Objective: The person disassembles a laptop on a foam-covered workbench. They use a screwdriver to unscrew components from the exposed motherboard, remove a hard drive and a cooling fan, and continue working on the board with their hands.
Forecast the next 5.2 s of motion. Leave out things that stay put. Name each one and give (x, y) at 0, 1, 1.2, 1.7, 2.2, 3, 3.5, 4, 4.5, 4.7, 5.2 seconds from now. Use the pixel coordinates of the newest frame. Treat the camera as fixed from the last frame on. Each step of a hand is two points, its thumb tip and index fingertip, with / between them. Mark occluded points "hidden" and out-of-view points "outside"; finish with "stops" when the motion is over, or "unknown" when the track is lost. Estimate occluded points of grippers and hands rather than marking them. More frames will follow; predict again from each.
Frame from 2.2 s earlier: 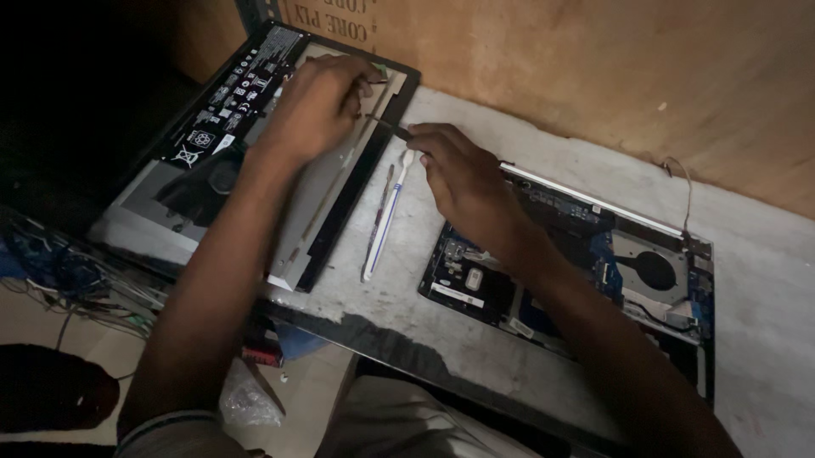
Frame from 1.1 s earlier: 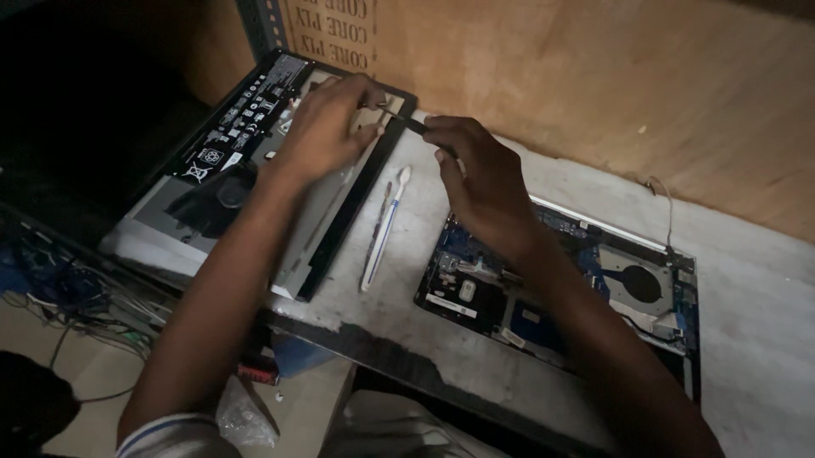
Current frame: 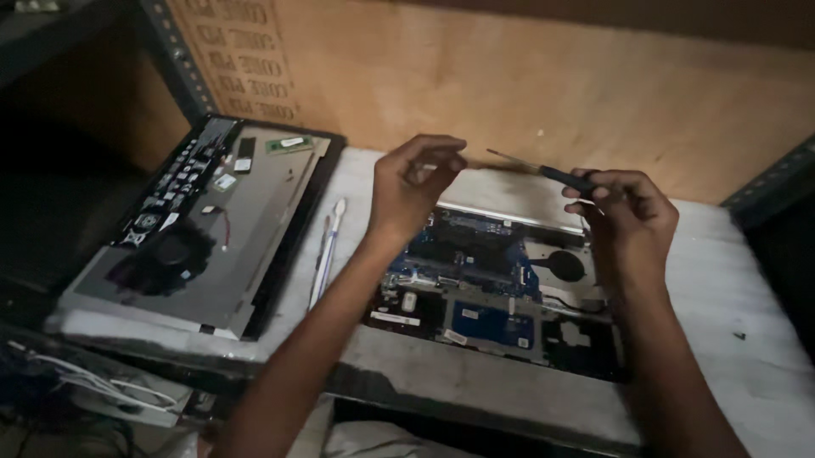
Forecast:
black-handled screwdriver: (560, 178) (550, 216) (552, 220) (550, 221) (553, 215) (560, 195) (538, 198) (526, 209) (518, 214) stops
left hand: (456, 166)/(458, 147) (436, 194)/(435, 185) (437, 198)/(438, 187) (445, 196)/(446, 185) (459, 205)/(457, 198) (427, 182)/(426, 147) (451, 260)/(469, 253) (446, 266)/(470, 257) (455, 262)/(471, 258) stops
right hand: (595, 186)/(594, 176) (573, 224)/(584, 217) (581, 228)/(593, 220) (575, 229)/(587, 221) (584, 214)/(594, 211) (595, 177)/(604, 164) (549, 190)/(553, 172) (528, 206)/(534, 191) (521, 211)/(528, 195) (524, 213)/(530, 197) (511, 223)/(510, 203)

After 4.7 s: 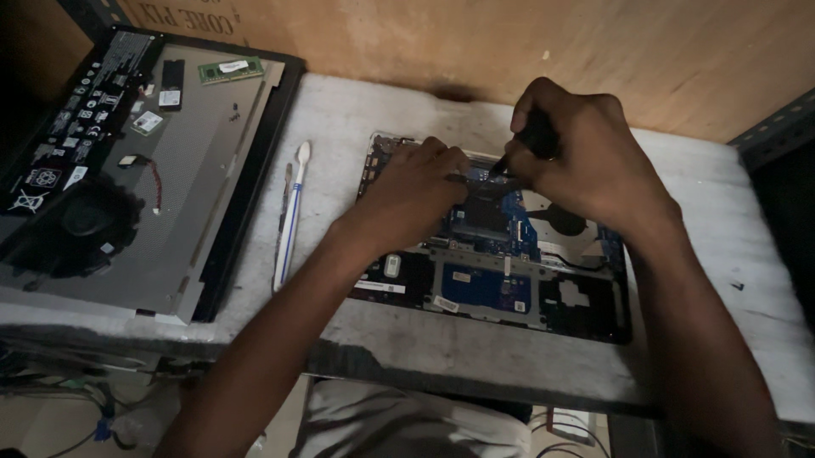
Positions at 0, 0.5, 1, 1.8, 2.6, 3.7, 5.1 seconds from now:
black-handled screwdriver: (512, 155) (509, 155) (493, 151) (506, 149) (500, 157) (495, 155) hidden
left hand: (436, 211)/(455, 206) (440, 208)/(458, 203) (435, 212)/(455, 204) (427, 221)/(449, 208) (434, 210)/(456, 207) (416, 222)/(446, 208) (420, 222)/(438, 205)
right hand: (519, 154)/(526, 135) (504, 165)/(504, 142) (484, 155)/(506, 137) (502, 162)/(517, 142) (498, 155)/(505, 127) (489, 163)/(496, 138) (486, 148)/(497, 148)

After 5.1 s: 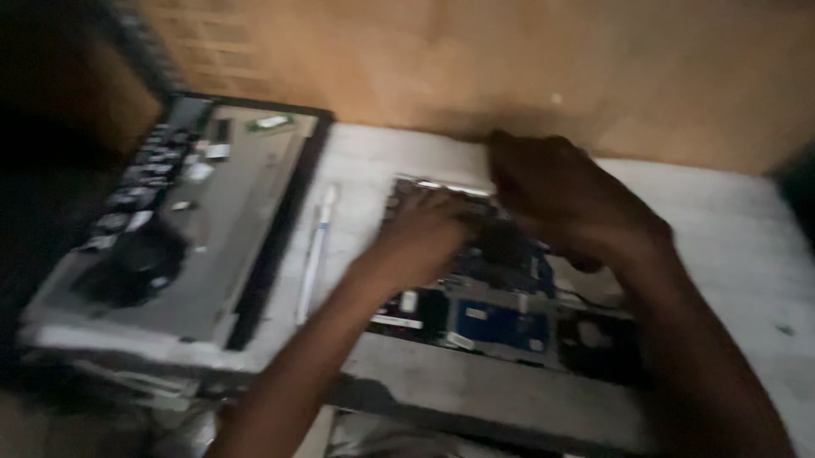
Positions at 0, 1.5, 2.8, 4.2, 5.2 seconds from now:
black-handled screwdriver: hidden (373, 103) (359, 118) (533, 94) (508, 102)
left hand: (444, 257)/(462, 240) (499, 231)/(512, 207) (502, 237)/(505, 222) (431, 132)/(425, 131) (415, 110)/(411, 107)
right hand: (505, 185)/(516, 185) (386, 97)/(397, 89) (370, 113)/(378, 104) (570, 93)/(576, 80) (538, 103)/(546, 91)

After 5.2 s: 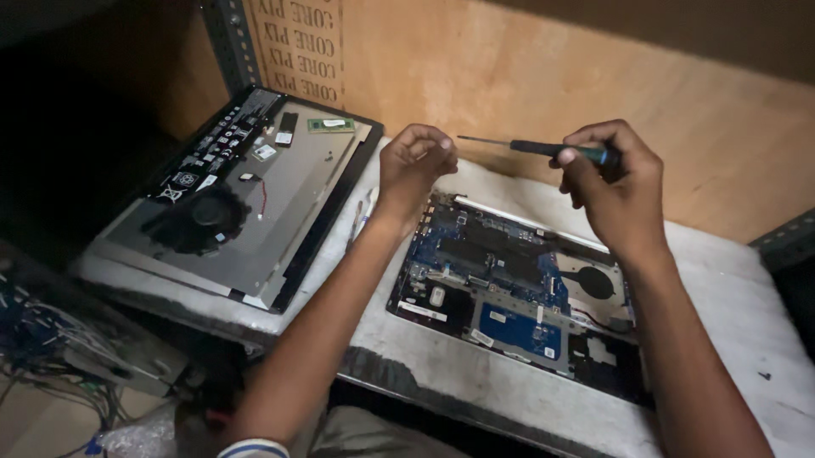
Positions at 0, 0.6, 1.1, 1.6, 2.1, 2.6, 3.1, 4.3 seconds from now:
black-handled screwdriver: (537, 148) (546, 153) (537, 159) (538, 161) (538, 160) (529, 163) (533, 161) (536, 168)
left hand: (449, 143)/(446, 140) (435, 151)/(433, 140) (439, 158)/(436, 148) (439, 165)/(435, 148) (439, 157)/(436, 147) (438, 157)/(439, 149) (445, 159)/(446, 152) (455, 177)/(458, 166)
right hand: (563, 152)/(571, 143) (579, 156)/(584, 148) (569, 163)/(575, 152) (568, 170)/(576, 158) (568, 169)/(576, 154) (556, 172)/(565, 160) (559, 170)/(567, 158) (565, 179)/(568, 165)

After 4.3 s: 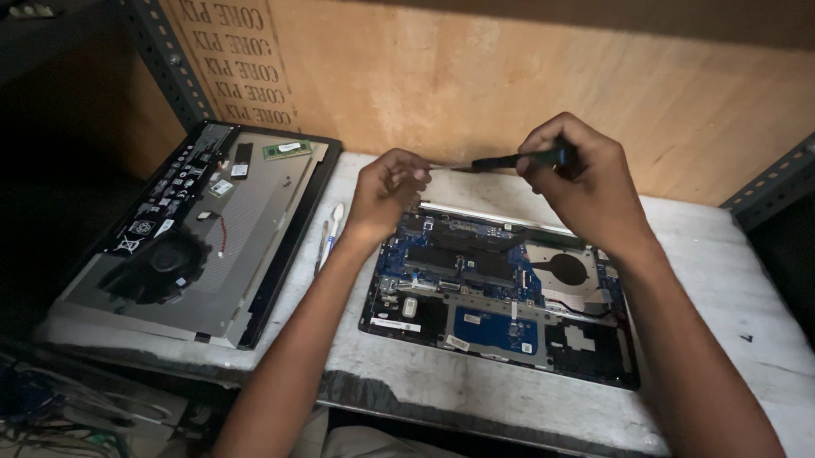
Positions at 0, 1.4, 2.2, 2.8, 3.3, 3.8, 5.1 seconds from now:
black-handled screwdriver: (497, 162) (493, 161) (493, 163) (495, 165) (474, 172) (464, 200) (461, 193)
left hand: (425, 180)/(425, 169) (404, 170)/(403, 160) (406, 173)/(402, 160) (406, 156)/(400, 131) (443, 200)/(450, 189) (451, 226)/(452, 206) (446, 228)/(450, 213)
right hand: (528, 168)/(527, 154) (521, 166)/(531, 154) (519, 164)/(526, 158) (528, 156)/(529, 154) (502, 157)/(511, 141) (474, 183)/(484, 172) (446, 205)/(473, 190)

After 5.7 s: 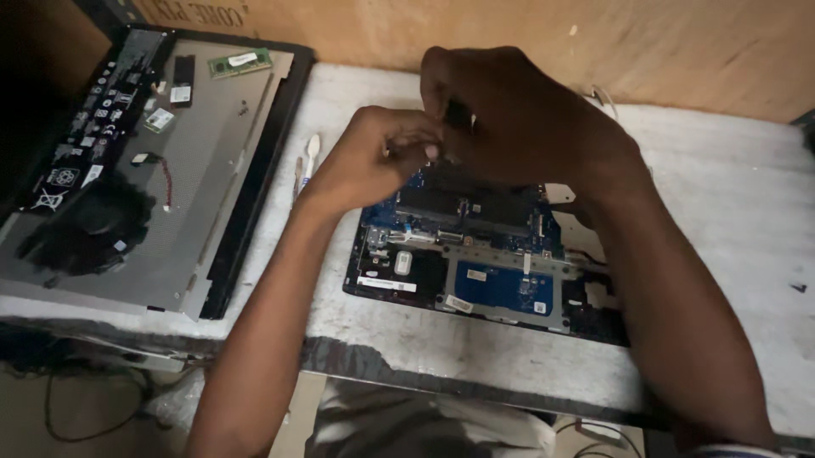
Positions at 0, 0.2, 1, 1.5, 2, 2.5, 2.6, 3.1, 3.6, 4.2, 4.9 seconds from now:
black-handled screwdriver: (453, 117) (448, 110) (459, 123) (453, 110) (454, 114) (453, 118) (453, 125) (455, 123) hidden hidden (378, 16)
left hand: (429, 155)/(445, 141) (452, 159)/(451, 129) (446, 156)/(445, 137) (450, 152)/(445, 123) (455, 148)/(452, 114) (446, 159)/(444, 118) (454, 156)/(439, 128) (455, 156)/(443, 138) (457, 156)/(447, 132) (458, 143)/(451, 140) (417, 88)/(417, 84)
right hand: (434, 130)/(450, 109) (435, 110)/(460, 89) (446, 146)/(458, 118) (423, 129)/(456, 99) (444, 134)/(449, 106) (454, 130)/(450, 107) (453, 135)/(443, 114) (454, 140)/(442, 114) (454, 125)/(462, 105) (455, 114)/(479, 96) outside

